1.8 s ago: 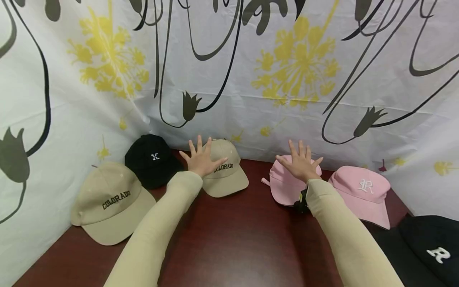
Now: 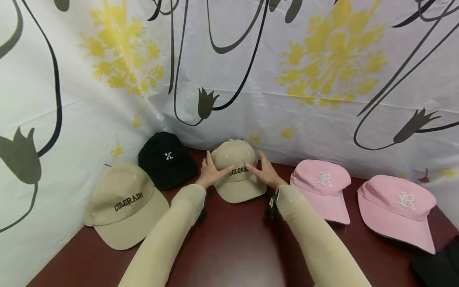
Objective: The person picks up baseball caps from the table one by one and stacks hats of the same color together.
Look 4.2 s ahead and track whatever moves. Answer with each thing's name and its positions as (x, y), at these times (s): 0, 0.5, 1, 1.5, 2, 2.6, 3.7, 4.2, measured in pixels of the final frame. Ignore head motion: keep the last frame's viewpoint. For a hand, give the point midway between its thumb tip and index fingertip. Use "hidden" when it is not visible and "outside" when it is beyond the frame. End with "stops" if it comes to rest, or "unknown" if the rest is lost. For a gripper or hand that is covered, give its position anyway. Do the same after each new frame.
beige Colorado cap: (237, 171) (236, 170) (238, 172) (242, 171) (247, 173) (258, 190) (274, 240) (272, 252)
left hand: (224, 158) (224, 161) (225, 162) (229, 160) (235, 160) (245, 169) (258, 209) (258, 218)
right hand: (258, 157) (253, 160) (254, 163) (258, 162) (267, 164) (284, 178) (300, 227) (300, 237)

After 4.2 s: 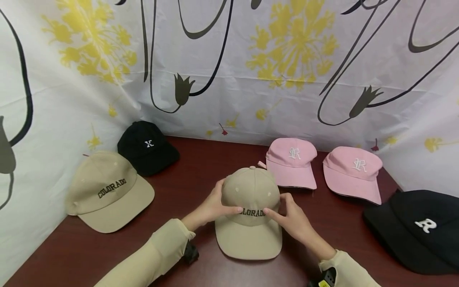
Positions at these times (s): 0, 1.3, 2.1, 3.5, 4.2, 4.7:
left hand: (238, 192) (230, 181) (192, 164) (102, 175) (92, 187) (94, 194)
right hand: (275, 204) (277, 178) (236, 153) (150, 166) (140, 178) (140, 181)

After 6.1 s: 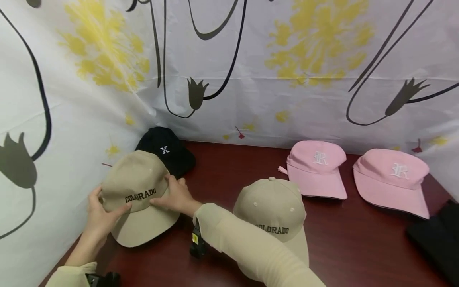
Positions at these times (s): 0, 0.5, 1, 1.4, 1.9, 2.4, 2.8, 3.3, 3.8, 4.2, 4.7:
beige Colorado cap: (139, 198) (157, 177) (184, 154) (233, 150) (265, 177) (277, 204) (275, 217) (274, 222) stops
left hand: (121, 193) (136, 170) (165, 148) (213, 142) (248, 163) (261, 190) (259, 204) (258, 212) (256, 214) (256, 214) (255, 208)
right hand: (164, 187) (180, 168) (211, 150) (259, 148) (289, 177) (302, 205) (299, 221) (298, 228) (297, 231) (298, 233) (306, 227)

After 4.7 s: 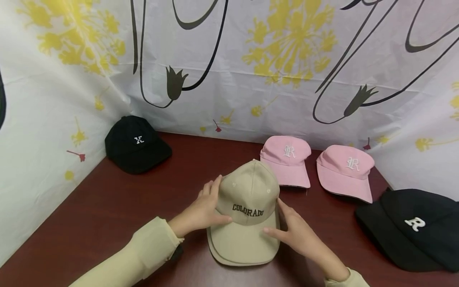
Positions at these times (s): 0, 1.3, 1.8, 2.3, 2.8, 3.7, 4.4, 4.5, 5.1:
left hand: (230, 196) (268, 163) (283, 141) (281, 124) (266, 135) (272, 154) (274, 154) (274, 154) (278, 149)
right hand: (275, 212) (303, 197) (316, 187) (320, 167) (317, 161) (306, 160) (305, 162) (305, 161) (312, 159)

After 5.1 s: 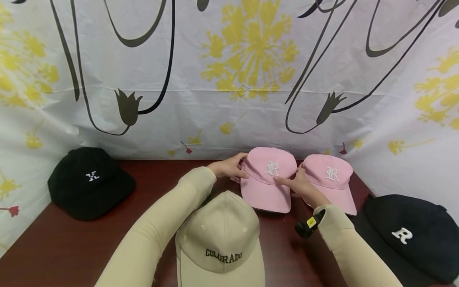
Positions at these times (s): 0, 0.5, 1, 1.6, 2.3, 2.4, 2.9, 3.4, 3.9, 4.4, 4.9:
pink cap with white R: (268, 179) (273, 172) (278, 164) (294, 164) (311, 164) (313, 166) (331, 179) (337, 207) (330, 244) (322, 256) (319, 255)
left hand: (253, 165) (256, 159) (261, 149) (275, 147) (288, 146) (291, 147) (304, 157) (309, 186) (302, 215) (297, 232) (297, 238)
right hand: (289, 173) (295, 167) (304, 158) (322, 156) (341, 156) (344, 157) (367, 167) (373, 196) (360, 229) (351, 242) (348, 243)

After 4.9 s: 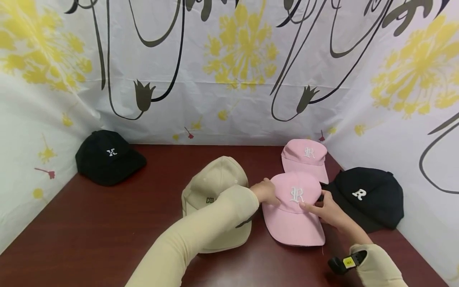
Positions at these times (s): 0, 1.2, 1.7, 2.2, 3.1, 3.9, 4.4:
left hand: (277, 196) (278, 194) (281, 188) (286, 176) (294, 166) (299, 159) unknown
right hand: (316, 198) (316, 198) (323, 193) (322, 185) (317, 173) (316, 161) unknown

